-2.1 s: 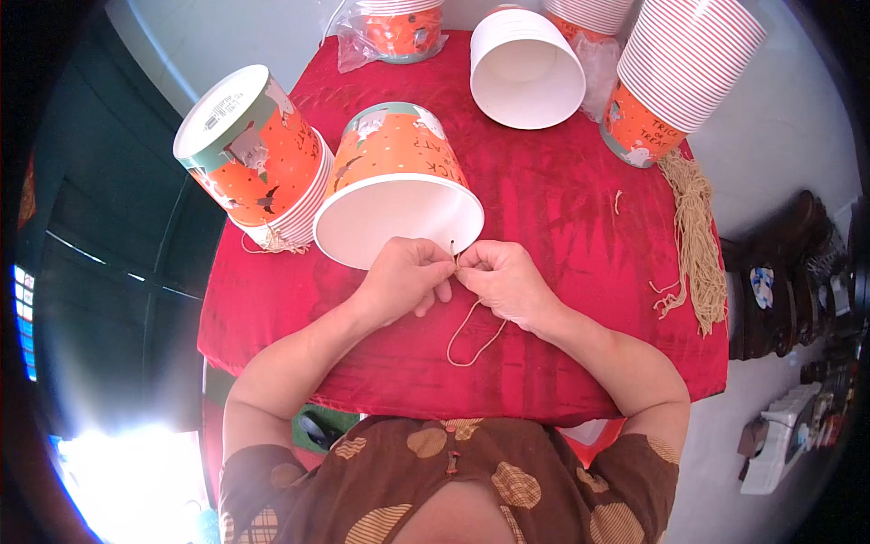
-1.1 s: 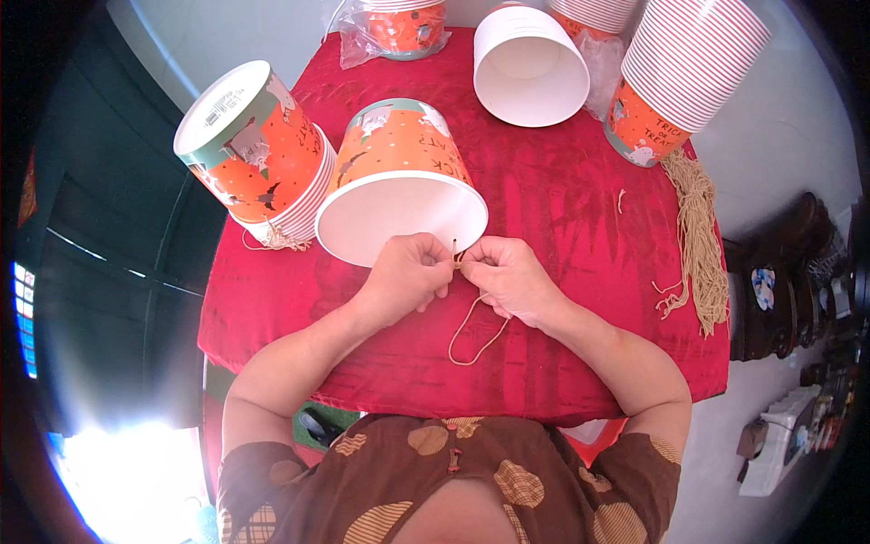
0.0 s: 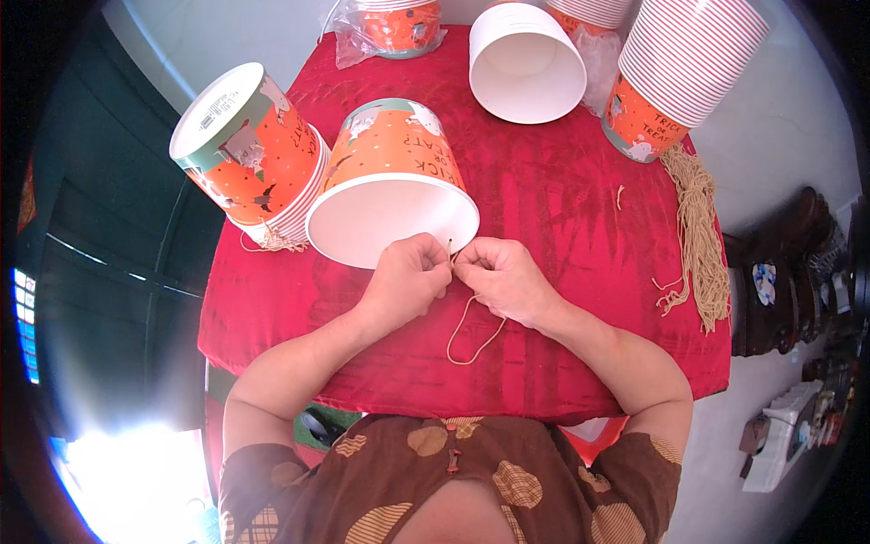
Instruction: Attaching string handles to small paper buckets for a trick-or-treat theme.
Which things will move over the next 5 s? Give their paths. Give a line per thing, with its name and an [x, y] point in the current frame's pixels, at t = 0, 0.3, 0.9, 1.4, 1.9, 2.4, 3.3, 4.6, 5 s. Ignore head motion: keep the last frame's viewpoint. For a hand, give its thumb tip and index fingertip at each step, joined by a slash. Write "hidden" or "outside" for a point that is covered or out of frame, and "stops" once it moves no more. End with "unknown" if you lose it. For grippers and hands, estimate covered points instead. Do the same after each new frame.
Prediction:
orange Halloween paper bucket: [393, 186] [398, 184] [395, 185] [400, 183] [408, 183] [421, 177] [419, 179] [401, 187] [411, 195]
left hand: [442, 268]/[443, 269] [444, 264]/[443, 269] [450, 264]/[447, 270] [446, 256]/[448, 269] [449, 254]/[450, 272] [454, 251]/[458, 265] [465, 254]/[466, 272] [463, 268]/[462, 282] [473, 283]/[475, 297]
right hand: [459, 266]/[458, 276] [468, 257]/[460, 266] [458, 266]/[453, 271] [467, 269]/[463, 279] [465, 269]/[465, 279] [472, 270]/[468, 280] [476, 275]/[471, 288] [478, 261]/[473, 278] [467, 264]/[476, 293]

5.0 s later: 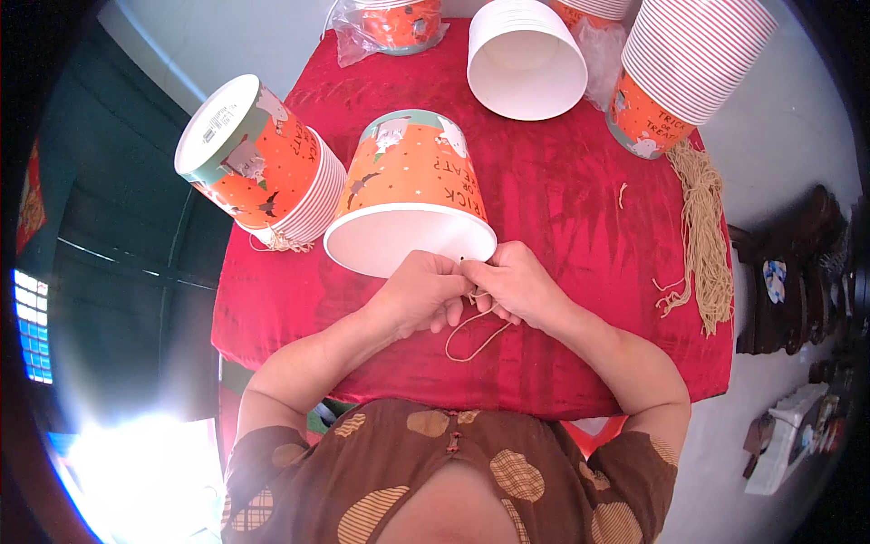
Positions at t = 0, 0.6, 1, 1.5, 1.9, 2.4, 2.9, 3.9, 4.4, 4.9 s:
right hand: [466, 263]/[475, 291] [480, 273]/[477, 288] [474, 287]/[482, 305] [477, 300]/[484, 305] [478, 301]/[483, 305] [482, 304]/[484, 308] [481, 305]/[485, 310] [484, 300]/[484, 309] [487, 309]/[492, 312] [489, 315]/[498, 318]

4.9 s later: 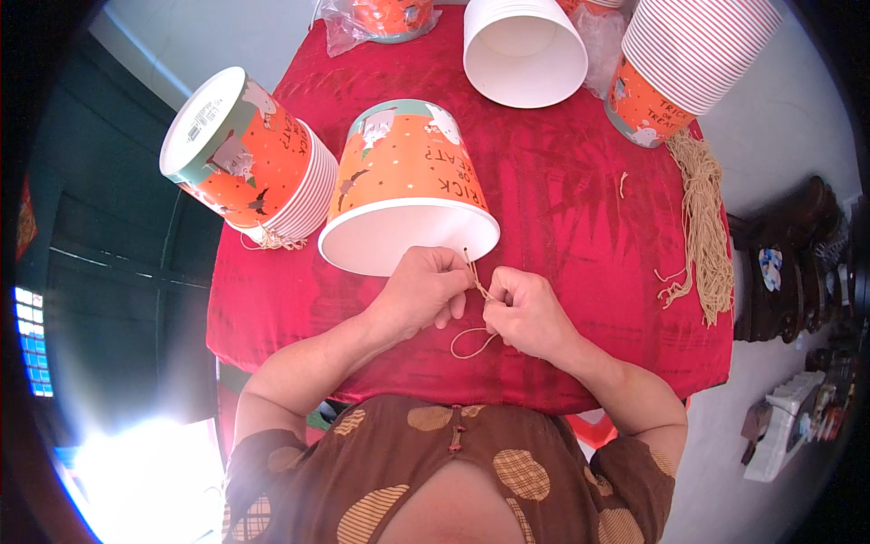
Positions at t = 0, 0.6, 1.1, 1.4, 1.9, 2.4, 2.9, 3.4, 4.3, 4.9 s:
orange Halloween paper bucket: [408, 189] [407, 189] [406, 187] [403, 189] [407, 196] [417, 199] [417, 199] [416, 200] [422, 191] [420, 171]
tan twine string: [472, 329] [467, 331] [470, 330] [473, 329] [476, 330] [481, 333] [482, 333] [482, 334] [483, 330] [491, 323]
right hand: [490, 309]/[499, 311] [477, 316]/[485, 316] [477, 299]/[483, 303] [489, 291]/[484, 299] [476, 272]/[476, 298] [475, 276]/[476, 291] [477, 276]/[476, 292] [478, 277]/[476, 292] [493, 279]/[511, 261] [507, 269]/[503, 259]

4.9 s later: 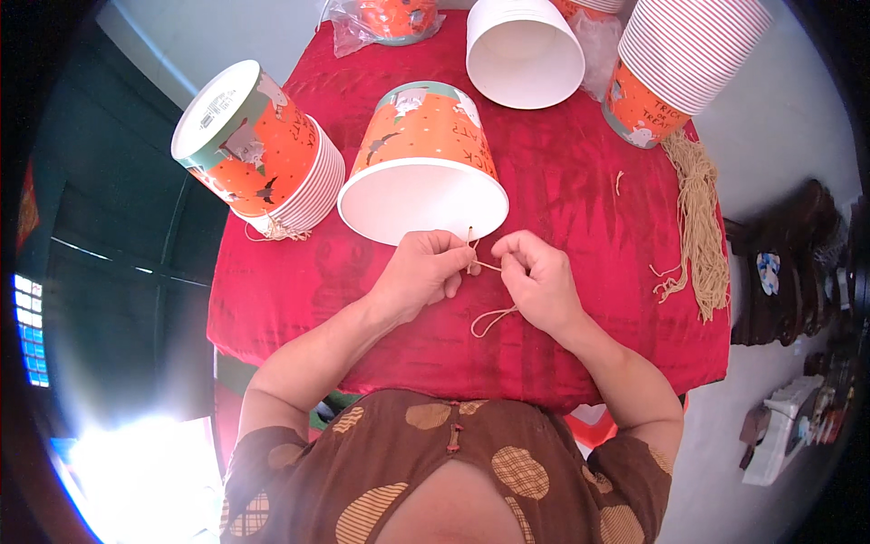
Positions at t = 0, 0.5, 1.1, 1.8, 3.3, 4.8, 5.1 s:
tan twine string: [489, 314] [486, 316] [479, 318] [477, 320] [474, 323] [467, 304] [467, 305]
left hand: [471, 249]/[474, 263] [472, 248]/[473, 267] [477, 253]/[471, 267] [479, 254]/[474, 269] [476, 255]/[470, 262] [475, 269]/[464, 279] [474, 266]/[465, 276]
right hand: [506, 262]/[502, 252] [496, 285]/[496, 285] [487, 283]/[499, 283] [483, 280]/[497, 288] [483, 295]/[495, 297] [477, 343]/[467, 339] [473, 347]/[462, 343]

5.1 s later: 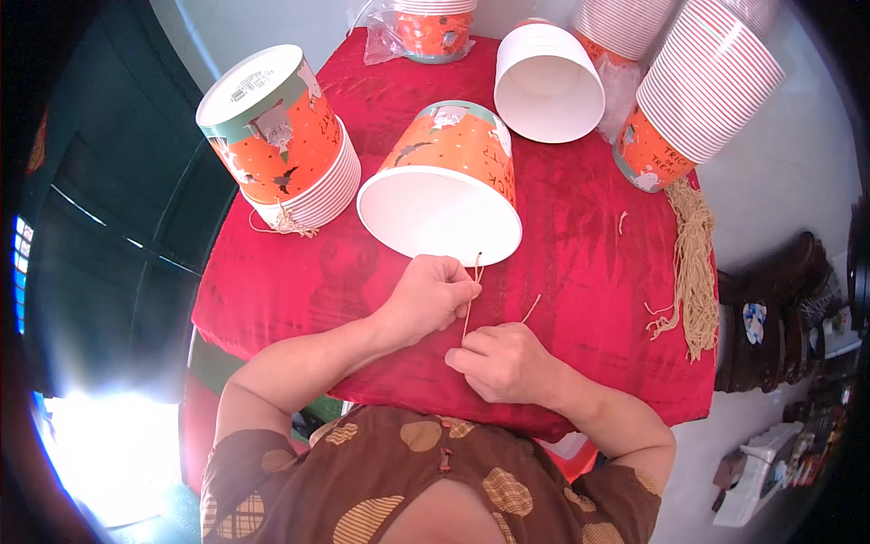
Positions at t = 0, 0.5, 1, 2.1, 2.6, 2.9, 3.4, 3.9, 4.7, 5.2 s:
orange Halloween paper bucket: [442, 185] [441, 184] [433, 177] [445, 174] [428, 168] [439, 171] [436, 171] [434, 170] [430, 169] [438, 174]
tan twine string: [466, 324] [460, 333] [451, 350] [505, 337] [509, 331] [507, 337] [504, 338] [504, 339] [478, 278] [472, 277]
left hand: [477, 288]/[467, 296] [474, 277]/[464, 288] [470, 260]/[458, 264] [455, 258]/[458, 233] [460, 247]/[459, 221] [459, 248]/[457, 229] [459, 250]/[454, 238] [466, 251]/[455, 241] [465, 254]/[460, 260] [469, 260]/[464, 265]
right hand: [468, 367]/[459, 361] [465, 377]/[458, 373] [459, 399]/[462, 392] [498, 280]/[491, 259] [490, 263]/[488, 255] [490, 270]/[490, 266] [495, 276]/[496, 262] [498, 275]/[490, 252] [484, 287]/[492, 289] [478, 298]/[478, 293]

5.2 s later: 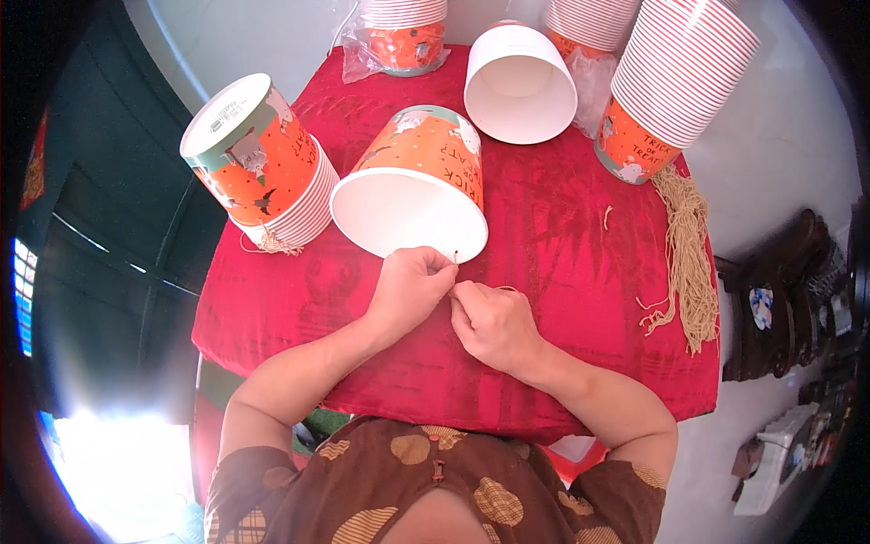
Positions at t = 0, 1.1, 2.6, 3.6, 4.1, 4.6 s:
orange Halloween paper bucket: [413, 185] [415, 193] [419, 189] [469, 147] [429, 181] [413, 150]
tan twine string: [454, 284] [449, 296] [458, 298] [515, 250] [481, 264] [516, 213]
left hand: [451, 268]/[447, 272] [455, 277]/[452, 282] [450, 270]/[447, 279] [445, 259]/[421, 273] [401, 223]/[404, 230] [386, 208]/[399, 205]
right hand: [461, 304]/[461, 299] [449, 321]/[460, 322] [465, 302]/[477, 302] [539, 138]/[543, 144] [470, 166]/[468, 150] [524, 223]/[528, 221]

